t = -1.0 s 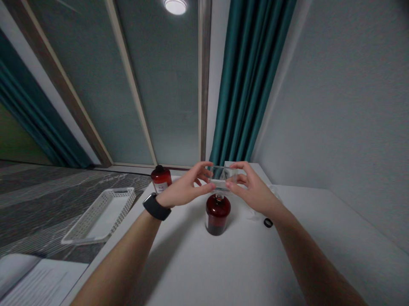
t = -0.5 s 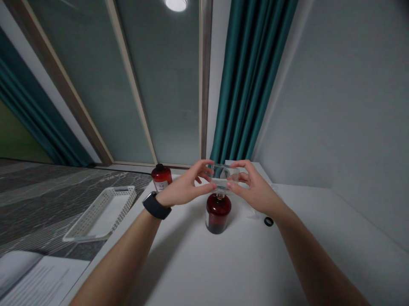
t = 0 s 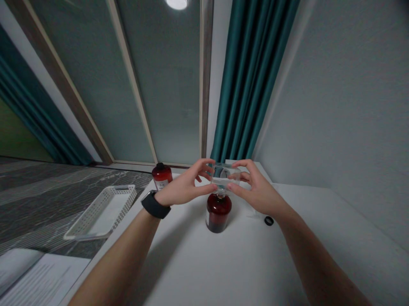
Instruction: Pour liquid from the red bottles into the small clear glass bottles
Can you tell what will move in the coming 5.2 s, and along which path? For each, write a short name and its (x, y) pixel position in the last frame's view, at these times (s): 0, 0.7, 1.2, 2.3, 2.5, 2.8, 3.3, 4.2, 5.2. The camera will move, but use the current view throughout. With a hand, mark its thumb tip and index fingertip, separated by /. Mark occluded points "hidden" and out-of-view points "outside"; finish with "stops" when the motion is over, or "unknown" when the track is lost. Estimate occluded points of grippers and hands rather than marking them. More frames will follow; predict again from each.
small clear square glass bottle: (222, 174) (222, 178) (220, 180) (220, 180) (220, 180) (221, 183) (221, 182) (223, 177) (220, 176)
left hand: (217, 188)/(217, 163) (216, 192)/(217, 164) (214, 194)/(215, 166) (213, 194)/(215, 165) (213, 195)/(217, 163) (214, 197)/(218, 164) (213, 197)/(217, 165) (214, 189)/(215, 163) (214, 182)/(213, 171)
right hand: (227, 185)/(232, 169) (227, 188)/(232, 172) (231, 188)/(230, 173) (230, 189)/(227, 171) (231, 190)/(228, 172) (232, 192)/(231, 175) (232, 191)/(229, 173) (232, 183)/(229, 169) (230, 176)/(226, 165)

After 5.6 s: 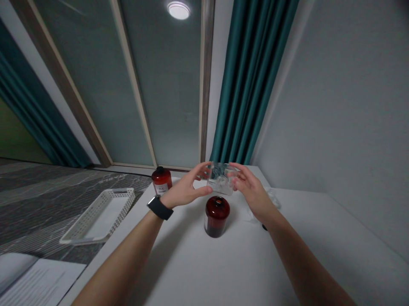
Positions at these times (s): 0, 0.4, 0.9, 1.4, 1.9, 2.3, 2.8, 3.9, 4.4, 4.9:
small clear square glass bottle: (220, 178) (220, 183) (193, 191) (184, 206) (186, 216) (185, 215) (190, 218) (196, 230) (212, 239) (217, 240)
red bottle with white label: (217, 217) (217, 217) (217, 217) (217, 217) (217, 217) (215, 216) (216, 207) stops
white spray pump top: hidden hidden hidden hidden (252, 213) (252, 213) (252, 213) (245, 220) (265, 218) (252, 225)
left hand: (214, 189)/(213, 164) (219, 200)/(219, 167) (193, 206)/(189, 180) (183, 215)/(181, 195) (183, 223)/(184, 206) (182, 223)/(182, 206) (185, 229)/(187, 209) (192, 239)/(195, 221) (206, 256)/(208, 225) (214, 254)/(212, 220)
right hand: (231, 178)/(229, 165) (231, 177)/(224, 172) (223, 186)/(217, 178) (241, 219)/(234, 207) (237, 230)/(228, 233) (226, 239)/(211, 232) (231, 230)/(217, 225) (247, 227)/(241, 212) (265, 218)/(255, 210) unknown

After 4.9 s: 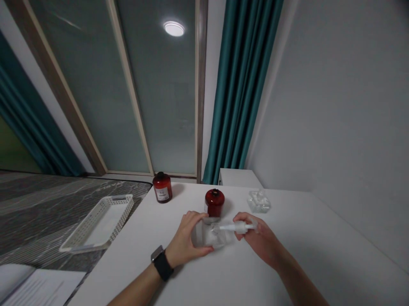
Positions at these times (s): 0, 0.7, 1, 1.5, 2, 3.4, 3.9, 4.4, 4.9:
small clear square glass bottle: (214, 235) (219, 236) (218, 239) (216, 241) stops
white spray pump top: (243, 218) (224, 228) (222, 228) (220, 229) stops
left hand: (211, 248)/(209, 218) (214, 250)/(213, 221) (212, 255)/(213, 225) (212, 257)/(213, 226) (213, 257)/(213, 227) (211, 248)/(213, 226) stops

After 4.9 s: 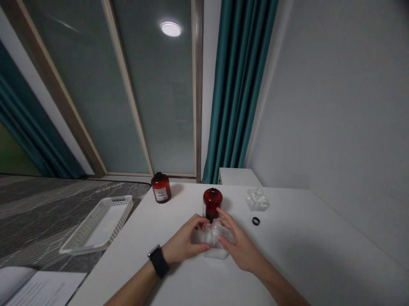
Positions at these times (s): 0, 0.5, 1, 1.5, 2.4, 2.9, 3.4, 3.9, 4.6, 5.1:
small clear square glass bottle: (214, 241) (214, 242) (214, 242) (214, 242) (196, 232) (187, 211) stops
red bottle with white label: (212, 205) (212, 205) (212, 205) (212, 205) (212, 205) (212, 205) (212, 205) (214, 211) (219, 224) (219, 223)
white spray pump top: (216, 229) (216, 228) (215, 229) (216, 228) (195, 219) (187, 198) stops
left hand: (210, 247)/(211, 226) (210, 248)/(210, 226) (210, 249)/(209, 228) (210, 248)/(209, 228) (186, 240)/(191, 221) (183, 215)/(181, 198) (175, 204)/(176, 201) (182, 209)/(185, 210) (210, 233)/(213, 209) (211, 232)/(213, 208)
right hand: (217, 236)/(216, 210) (218, 236)/(215, 213) (219, 237)/(212, 217) (225, 230)/(223, 234) (225, 231)/(219, 228) (223, 229)/(217, 226) (219, 200)/(221, 188) (213, 201)/(210, 194) (217, 226)/(216, 204) (219, 240)/(223, 199)

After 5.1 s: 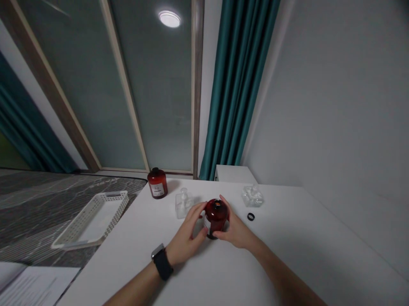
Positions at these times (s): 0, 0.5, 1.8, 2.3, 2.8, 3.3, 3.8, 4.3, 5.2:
black screw cap: (251, 217) (251, 217) (251, 217) (250, 217) (244, 208) (224, 201) (217, 210) stops
left hand: (208, 227)/(211, 204) (206, 227)/(209, 203) (220, 228)/(217, 203) (217, 229)/(214, 201) (215, 228)/(214, 204) (218, 231)/(213, 206) stops
right hand: (215, 235)/(220, 196) (214, 240)/(218, 201) (241, 211)/(235, 203) (251, 213)/(247, 209) (242, 211)/(239, 209) (227, 204)/(229, 202) (220, 211)/(217, 209) (223, 214)/(218, 211) (226, 215)/(218, 210)

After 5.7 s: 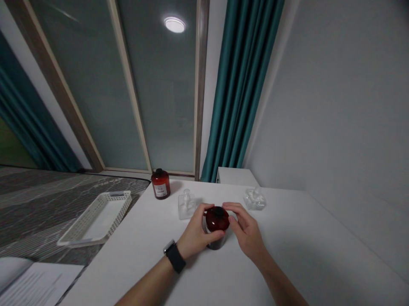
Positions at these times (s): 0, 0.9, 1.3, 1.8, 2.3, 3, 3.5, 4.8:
black screw cap: (219, 212) (221, 212) (221, 212) (223, 213) (222, 217) stops
left hand: (220, 233)/(215, 208) (218, 230)/(216, 210) (219, 231)/(217, 210) (219, 231)/(217, 210) (218, 221)/(215, 216) (212, 211)/(215, 213) (217, 229)/(221, 213) (181, 200)/(182, 199)
right hand: (230, 216)/(222, 210) (220, 214)/(219, 211) (221, 215)/(216, 211) (222, 216)/(221, 212) (229, 211)/(221, 213) (229, 217)/(225, 211) stops

